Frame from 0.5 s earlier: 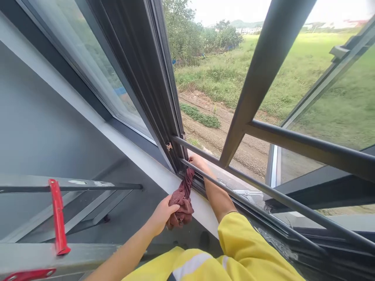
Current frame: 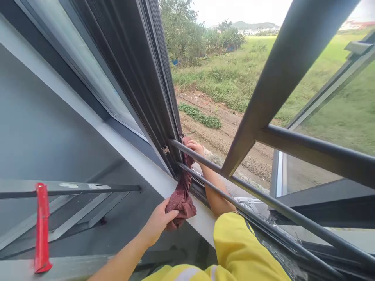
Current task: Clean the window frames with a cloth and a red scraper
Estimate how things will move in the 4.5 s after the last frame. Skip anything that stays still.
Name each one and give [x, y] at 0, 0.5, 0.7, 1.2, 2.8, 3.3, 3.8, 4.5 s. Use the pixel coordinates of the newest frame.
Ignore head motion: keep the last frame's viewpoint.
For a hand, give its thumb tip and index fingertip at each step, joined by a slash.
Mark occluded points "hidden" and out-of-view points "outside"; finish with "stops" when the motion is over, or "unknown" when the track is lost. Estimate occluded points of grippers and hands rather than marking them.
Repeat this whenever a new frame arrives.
maroon cleaning cloth: [182, 200] [169, 206] [156, 210] [98, 165] [160, 208] [164, 179] [164, 204] [122, 213]
left hand: [179, 210]/[182, 198] [162, 213]/[168, 195] [136, 215]/[149, 190] [41, 178]/[110, 118] [166, 202]/[176, 182] [158, 190]/[169, 168] [160, 221]/[171, 195] [97, 238]/[129, 188]
right hand: [185, 151]/[186, 153] [201, 183]/[198, 184] [199, 196]/[195, 197] unknown

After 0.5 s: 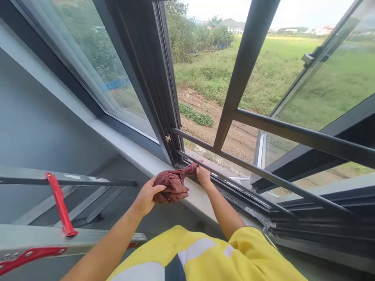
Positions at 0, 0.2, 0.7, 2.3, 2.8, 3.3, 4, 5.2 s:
maroon cleaning cloth: [172, 185] [163, 186] [145, 130] [170, 173] [170, 157] [170, 178] [146, 174] [133, 179]
left hand: [169, 185]/[171, 174] [151, 183]/[157, 168] [127, 131]/[147, 105] [175, 168]/[180, 157] [169, 160]/[173, 148] [170, 182]/[176, 168] [134, 185]/[147, 160] [110, 189]/[130, 164]
right hand: [197, 168]/[194, 169] [196, 177]/[192, 178] unknown

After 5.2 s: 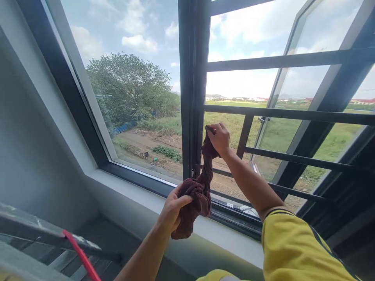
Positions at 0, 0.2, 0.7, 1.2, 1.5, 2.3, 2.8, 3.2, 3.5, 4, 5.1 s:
maroon cleaning cloth: [195, 197] [199, 199] [203, 232] [194, 225] [193, 241] [199, 233] [192, 232] [188, 225] [190, 230] [198, 238] [190, 244]
left hand: [195, 197]/[196, 184] [199, 198]/[199, 184] [207, 226]/[207, 216] [199, 221]/[198, 211] [197, 225]/[195, 219] [203, 225]/[201, 218] [194, 223]/[192, 216] [190, 224]/[188, 217] [192, 222]/[191, 215] [200, 229]/[199, 223] [191, 229]/[190, 222]
right hand: [211, 128]/[210, 127] [201, 117]/[200, 114] [201, 166]/[199, 167] [190, 170]/[188, 167] [198, 175]/[196, 174] [200, 174]/[198, 172] [199, 169]/[199, 170] [207, 170]/[205, 173] [198, 173]/[198, 170] [204, 189]/[202, 187] [201, 202]/[200, 202]

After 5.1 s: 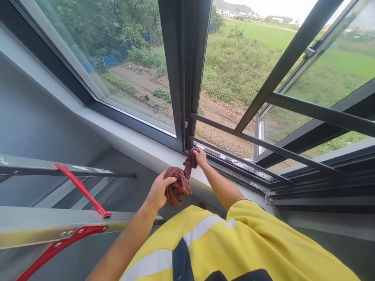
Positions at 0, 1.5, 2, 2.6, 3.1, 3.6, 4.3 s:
maroon cleaning cloth: [178, 183] [177, 176] [177, 179] [174, 179] [179, 179] [187, 178] [180, 177]
left hand: [177, 177]/[178, 170] [177, 173]/[176, 167] [178, 175]/[178, 169] [175, 177]/[174, 171] [180, 176]/[179, 170] [186, 173]/[185, 168] [184, 173]/[180, 167]

